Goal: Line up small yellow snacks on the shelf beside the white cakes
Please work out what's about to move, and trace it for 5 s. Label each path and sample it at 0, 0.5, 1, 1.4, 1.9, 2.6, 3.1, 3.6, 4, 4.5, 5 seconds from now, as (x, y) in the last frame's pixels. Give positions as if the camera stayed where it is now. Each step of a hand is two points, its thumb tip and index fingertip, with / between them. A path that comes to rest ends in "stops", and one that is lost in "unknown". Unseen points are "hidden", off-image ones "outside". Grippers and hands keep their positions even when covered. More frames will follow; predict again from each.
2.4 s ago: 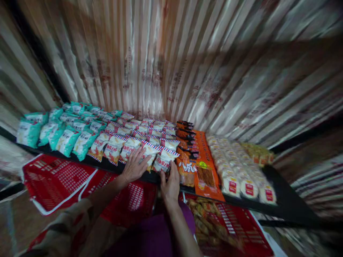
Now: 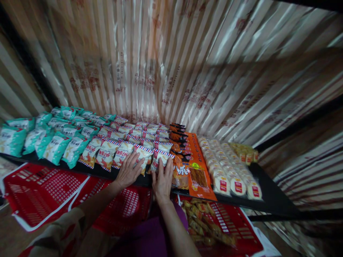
left hand: (140, 168)/(144, 159) (140, 168)/(144, 159) (140, 169)/(144, 159) (139, 171)/(144, 160) (140, 171)/(144, 160) (141, 171)/(145, 161) (127, 173)/(128, 161) (124, 174)/(126, 162) (116, 173)/(116, 161) (113, 173)/(113, 161) (114, 157)/(115, 146)
right hand: (155, 170)/(160, 158) (159, 171)/(163, 158) (159, 179)/(160, 165) (160, 182)/(159, 166) (159, 181)/(159, 166) (157, 179)/(157, 166) (148, 175)/(146, 163) (144, 171)/(140, 160) (144, 173)/(141, 161) (141, 174)/(137, 161) (135, 171)/(131, 159)

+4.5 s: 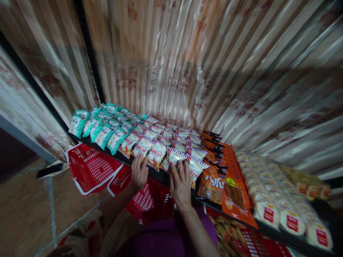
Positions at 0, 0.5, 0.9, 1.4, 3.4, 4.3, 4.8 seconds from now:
left hand: (146, 168)/(147, 158) (148, 154)/(151, 145) (149, 154)/(150, 144) (150, 156)/(151, 146) (164, 154)/(167, 143) (160, 135)/(159, 131) (185, 179)/(193, 170)
right hand: (173, 175)/(172, 163) (169, 172)/(167, 160) (166, 172)/(165, 160) (175, 177)/(175, 164) unknown

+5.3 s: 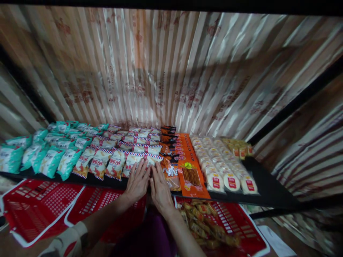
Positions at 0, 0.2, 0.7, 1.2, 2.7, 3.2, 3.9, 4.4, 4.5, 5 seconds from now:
left hand: (148, 178)/(151, 167) (150, 178)/(152, 167) (155, 178)/(157, 167) (155, 178)/(157, 168) (155, 180)/(158, 171) (154, 179)/(157, 170) (153, 178)/(154, 167) stops
right hand: (152, 180)/(152, 165) (153, 176)/(152, 163) (156, 153)/(154, 145) (140, 140)/(141, 137) (160, 146)/(157, 149) (163, 153)/(158, 154) (154, 144)/(154, 147) (154, 144)/(154, 146) (152, 145)/(151, 144) (143, 156)/(142, 147)

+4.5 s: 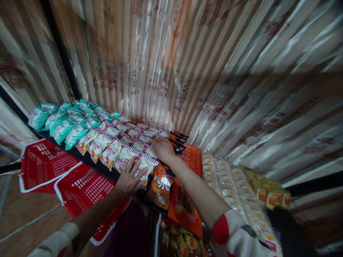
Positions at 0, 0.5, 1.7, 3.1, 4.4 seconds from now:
left hand: (143, 181)/(147, 170) (144, 181)/(145, 170) (126, 178)/(128, 165) (112, 152)/(107, 142) (102, 144)/(94, 137)
right hand: (152, 146)/(152, 145) (139, 154)/(142, 144) (128, 168)/(128, 157) (125, 167)/(125, 156) (124, 168)/(124, 156)

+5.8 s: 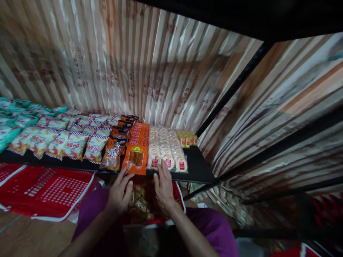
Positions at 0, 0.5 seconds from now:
left hand: (130, 182)/(134, 176) (165, 214)/(166, 209)
right hand: (157, 175)/(157, 164) (180, 209)/(174, 198)

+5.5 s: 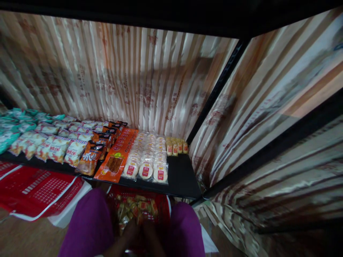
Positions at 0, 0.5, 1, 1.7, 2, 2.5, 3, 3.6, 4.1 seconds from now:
small yellow snack packet with red label: hidden (143, 213) (147, 211) (157, 203) (168, 195) (179, 182) (183, 176) (183, 169) (183, 162)
left hand: (139, 225)/(141, 221) (139, 222)/(141, 217) (144, 222)/(147, 214) (153, 213)/(157, 209) (163, 203)/(166, 201) (176, 190)/(177, 187) (179, 182)/(181, 179) (182, 174)/(181, 173) (182, 167)/(182, 165)

